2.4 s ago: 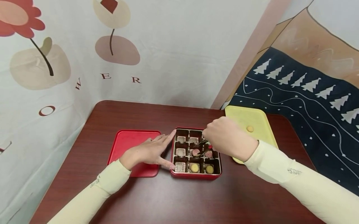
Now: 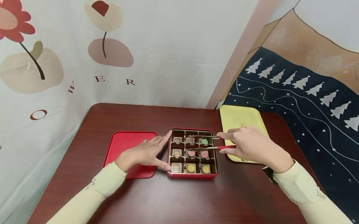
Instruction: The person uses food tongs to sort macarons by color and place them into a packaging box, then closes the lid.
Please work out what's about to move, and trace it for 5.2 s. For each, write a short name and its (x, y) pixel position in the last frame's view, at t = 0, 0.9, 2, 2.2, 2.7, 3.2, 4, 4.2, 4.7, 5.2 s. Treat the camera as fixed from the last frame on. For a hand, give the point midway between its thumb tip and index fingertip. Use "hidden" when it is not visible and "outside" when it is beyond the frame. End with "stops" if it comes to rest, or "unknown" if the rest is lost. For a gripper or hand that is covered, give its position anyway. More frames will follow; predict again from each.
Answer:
red-handled metal tongs: (216, 142) (255, 134) (259, 139) (259, 140) (249, 139) (219, 155) (199, 178) (199, 178) (205, 177) (241, 167)
yellow macaron: (244, 126) (244, 126) (246, 127) (246, 127) (232, 123) (196, 139) (178, 166) stops
right hand: (216, 145) (255, 140) (257, 144) (257, 144) (247, 145) (219, 162) (198, 182) (198, 182) (204, 182) (239, 173)

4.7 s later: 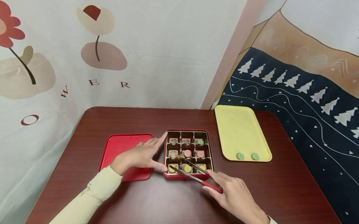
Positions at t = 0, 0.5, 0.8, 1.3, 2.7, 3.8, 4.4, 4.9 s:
red-handled metal tongs: (201, 176) (237, 165) (253, 169) (257, 171) (231, 148) (201, 147) (252, 155) (269, 166)
green macaron: (240, 156) (240, 156) (240, 156) (240, 156) (215, 132) (185, 138) (186, 141) (186, 141)
right hand: (200, 181) (235, 171) (250, 174) (255, 176) (230, 154) (202, 151) (250, 162) (269, 172)

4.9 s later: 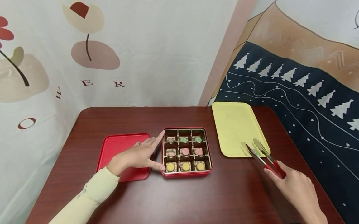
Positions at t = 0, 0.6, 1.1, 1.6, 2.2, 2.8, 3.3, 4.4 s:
red-handled metal tongs: (268, 162) (269, 165) (270, 165) (265, 159) (252, 147) (224, 135) (201, 134) (190, 146)
green macaron: (254, 152) (254, 152) (253, 151) (250, 143) (235, 129) (207, 120) (184, 120) (171, 137)
right hand: (267, 167) (269, 170) (269, 170) (263, 163) (250, 153) (221, 141) (199, 140) (188, 150)

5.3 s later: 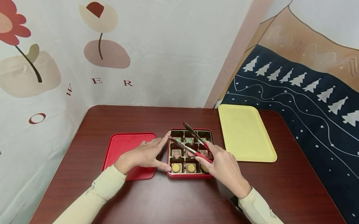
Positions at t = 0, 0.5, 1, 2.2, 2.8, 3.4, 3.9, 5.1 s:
red-handled metal tongs: (199, 147) (213, 142) (230, 143) (282, 150) (289, 154) (288, 155) (287, 156) (291, 160)
right hand: (197, 151) (209, 150) (228, 150) (279, 158) (285, 162) (286, 163) (286, 164) (260, 148)

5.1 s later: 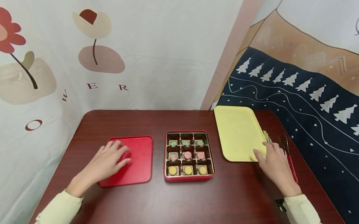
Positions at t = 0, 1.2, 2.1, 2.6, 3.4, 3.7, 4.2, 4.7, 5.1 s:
red square tin lid: (127, 161) (127, 161) (135, 150) (156, 145) (178, 144) (181, 143) (185, 138) (188, 133) (188, 136)
left hand: (124, 158) (100, 162) (106, 150) (128, 143) (150, 142) (153, 140) (156, 140) (157, 134) (157, 133)
right hand: (255, 148) (206, 147) (189, 148) (189, 144) (198, 141) (200, 142) (205, 138) (206, 140) (206, 146)

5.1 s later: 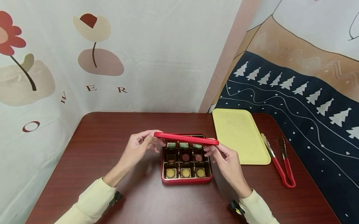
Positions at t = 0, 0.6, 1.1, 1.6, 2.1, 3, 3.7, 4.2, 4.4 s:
red square tin lid: (186, 138) (186, 148) (188, 152) (185, 154) (186, 156) stops
left hand: (155, 135) (162, 146) (163, 151) (161, 151) (160, 158) (159, 177) (158, 171) (159, 160) (160, 160)
right hand: (203, 148) (203, 147) (203, 150) (202, 150) (204, 155) (206, 175) (206, 169) (204, 159) (205, 158)

